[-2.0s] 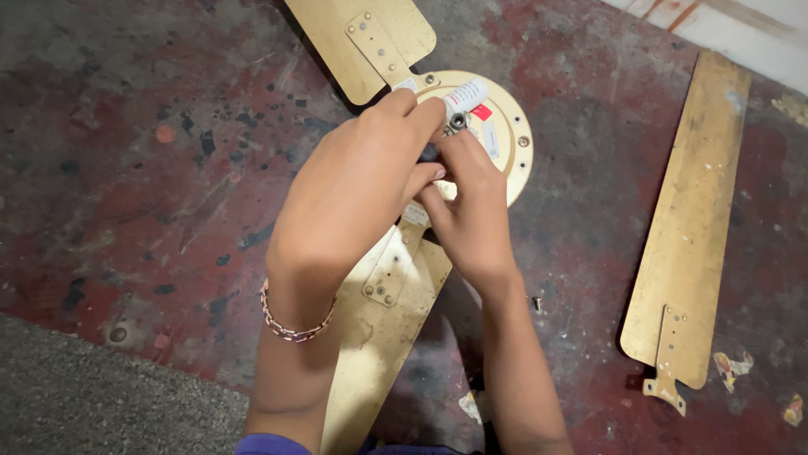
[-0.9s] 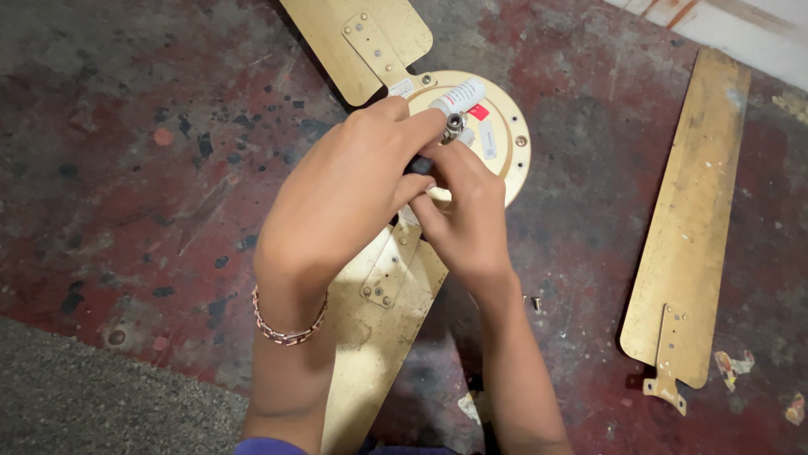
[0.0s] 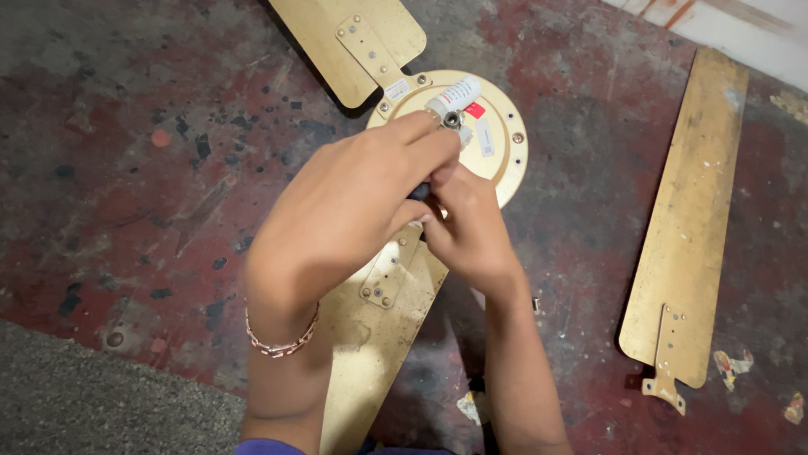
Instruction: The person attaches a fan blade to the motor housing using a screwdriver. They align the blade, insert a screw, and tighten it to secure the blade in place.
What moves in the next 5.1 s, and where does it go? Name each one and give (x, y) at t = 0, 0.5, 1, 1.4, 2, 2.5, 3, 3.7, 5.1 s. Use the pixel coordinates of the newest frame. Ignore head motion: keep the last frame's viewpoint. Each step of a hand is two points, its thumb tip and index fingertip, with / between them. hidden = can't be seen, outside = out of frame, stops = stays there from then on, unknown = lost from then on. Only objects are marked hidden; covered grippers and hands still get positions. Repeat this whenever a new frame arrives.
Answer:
black-handled screwdriver: (420, 191) (419, 180) (425, 187) (419, 167) (432, 179) (415, 173) (418, 192) (416, 173) (435, 184)
left hand: (433, 214)/(434, 167) (424, 192)/(436, 169) (432, 201)/(431, 172) (416, 184)/(433, 161) (444, 209)/(431, 168) (423, 197)/(420, 146) (426, 220)/(407, 167) (435, 203)/(428, 149) (429, 171)/(432, 159)
right hand: (425, 208)/(412, 177) (412, 188)/(423, 185) (437, 202)/(426, 185) (412, 190)/(421, 165) (448, 207)/(429, 166) (422, 204)/(416, 167) (422, 204)/(410, 171) (416, 189)/(422, 161) (408, 169)/(429, 166)

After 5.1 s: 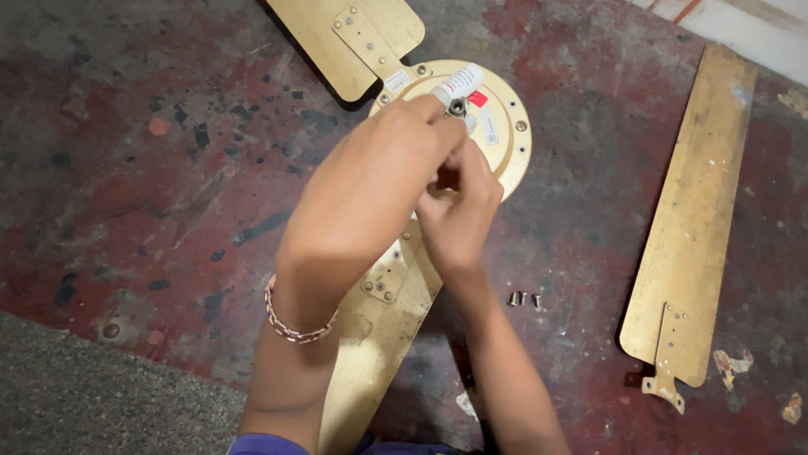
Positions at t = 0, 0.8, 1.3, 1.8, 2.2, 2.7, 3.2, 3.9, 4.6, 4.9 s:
black-handled screwdriver: (443, 177) (431, 163) (416, 170) (434, 161) (438, 175) (423, 159) (440, 163) (440, 159) (438, 155) (428, 164)
left hand: (440, 163)/(443, 151) (426, 161)/(423, 135) (425, 171)/(432, 139) (437, 182)/(430, 130) (445, 179)/(442, 166) (438, 175)/(433, 124) (446, 180)/(430, 140) (437, 172)/(451, 150) (449, 173)/(451, 120) (438, 180)/(447, 132)
right hand: (415, 162)/(437, 159) (427, 173)/(424, 153) (415, 189)/(411, 163) (446, 188)/(433, 146) (427, 180)/(419, 160) (449, 187)/(429, 147) (427, 187)/(430, 147) (420, 194)/(428, 154) (439, 185)/(435, 145) (438, 190)/(422, 163)

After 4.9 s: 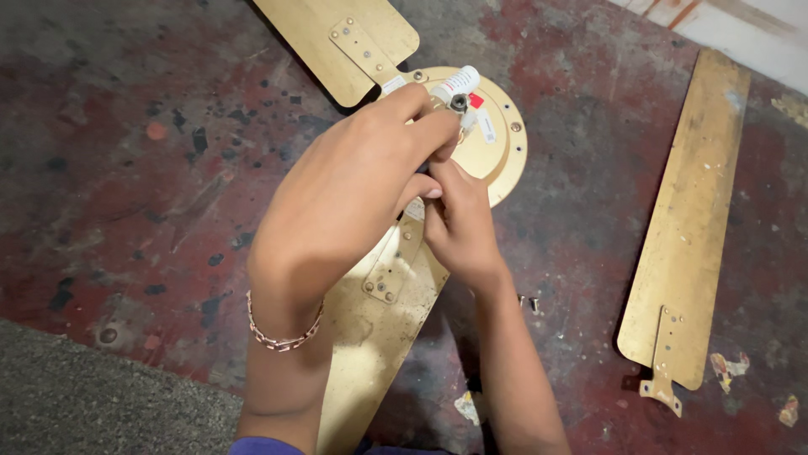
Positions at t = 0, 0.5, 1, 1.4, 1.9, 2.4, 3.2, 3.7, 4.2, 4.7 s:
black-handled screwdriver: (424, 168) (427, 163) (430, 160) (423, 164) (435, 166) (434, 165) (438, 160) (453, 162) (433, 166) (434, 167)
left hand: (434, 184)/(442, 136) (430, 181)/(434, 134) (445, 187)/(430, 130) (422, 185)/(432, 138) (435, 179)/(438, 153) (445, 182)/(457, 144) (437, 180)/(438, 134) (448, 175)/(452, 153) (448, 181)/(434, 117) (429, 169)/(432, 149)
right hand: (434, 193)/(418, 167) (438, 179)/(432, 144) (436, 187)/(432, 144) (418, 200)/(418, 131) (426, 177)/(420, 161) (446, 184)/(435, 144) (445, 180)/(432, 145) (443, 181)/(439, 147) (448, 191)/(429, 137) (430, 173)/(428, 151)

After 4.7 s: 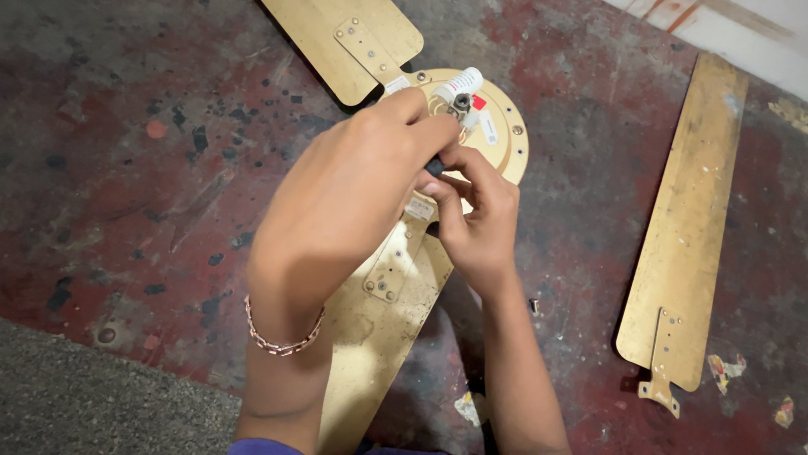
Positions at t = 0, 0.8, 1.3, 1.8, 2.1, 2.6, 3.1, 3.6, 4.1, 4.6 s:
black-handled screwdriver: (434, 167) (433, 165) (434, 161) (445, 168) (451, 163) (447, 154) (447, 163) (449, 160) (445, 155) (443, 173)
left hand: (429, 168)/(432, 148) (442, 171)/(445, 145) (436, 174)/(430, 132) (451, 180)/(437, 130) (446, 175)/(452, 144) (451, 175)/(451, 116) (441, 168)/(448, 134) (448, 184)/(449, 125) (441, 159)/(449, 123) (457, 197)/(452, 137)
right hand: (429, 173)/(428, 150) (427, 183)/(429, 143) (436, 176)/(432, 142) (453, 203)/(438, 157) (446, 180)/(444, 132) (455, 190)/(445, 131) (451, 191)/(431, 127) (456, 182)/(447, 143) (435, 192)/(435, 146) (457, 199)/(439, 151)

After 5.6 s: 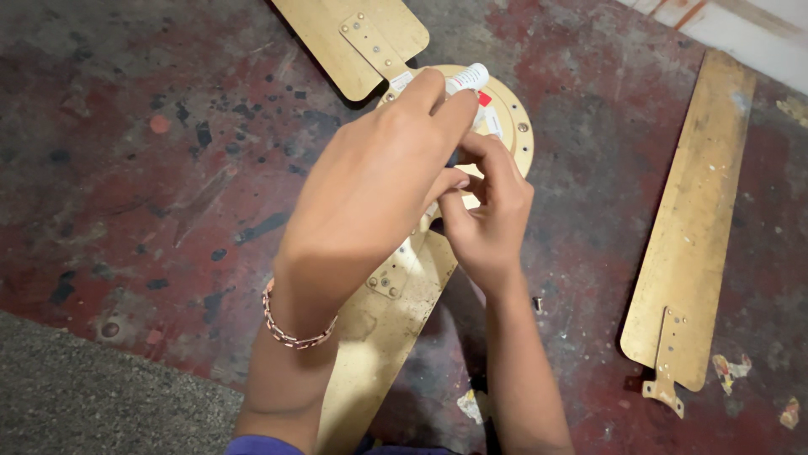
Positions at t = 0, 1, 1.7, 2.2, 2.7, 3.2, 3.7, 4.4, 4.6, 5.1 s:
left hand: (453, 172)/(453, 125) (454, 167)/(455, 145) (449, 178)/(449, 147) (460, 180)/(476, 153) (466, 183)/(449, 127) (458, 182)/(457, 136) (447, 166)/(458, 141) (455, 175)/(472, 144) (438, 160)/(454, 132) (471, 180)/(454, 135)
right hand: (450, 179)/(452, 138) (454, 173)/(477, 138) (447, 179)/(477, 140) (450, 175)/(458, 119) (454, 191)/(454, 127) (447, 184)/(458, 129) (442, 172)/(453, 123) (460, 175)/(463, 129) (452, 164)/(462, 142) (452, 183)/(454, 141)

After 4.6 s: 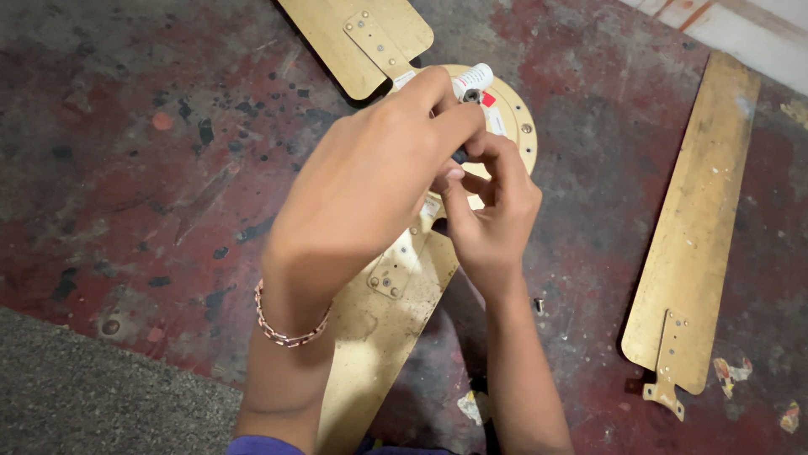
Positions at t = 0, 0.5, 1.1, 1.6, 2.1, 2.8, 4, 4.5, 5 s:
black-handled screwdriver: (460, 155) (462, 160) (459, 158) (455, 157) (451, 156) (463, 160) (479, 207) (471, 198) (434, 192)
left hand: (439, 160)/(454, 131) (472, 180)/(455, 135) (453, 167)/(465, 123) (448, 170)/(456, 136) (456, 183)/(456, 118) (481, 180)/(467, 128) (465, 168)/(467, 96) (414, 126)/(411, 118) (396, 199)/(409, 166)
right hand: (452, 164)/(462, 141) (452, 182)/(455, 141) (444, 193)/(450, 153) (447, 179)/(455, 128) (453, 188)/(446, 134) (453, 186)/(456, 149) (409, 195)/(420, 178) (418, 193)/(410, 171) (405, 196)/(409, 171)

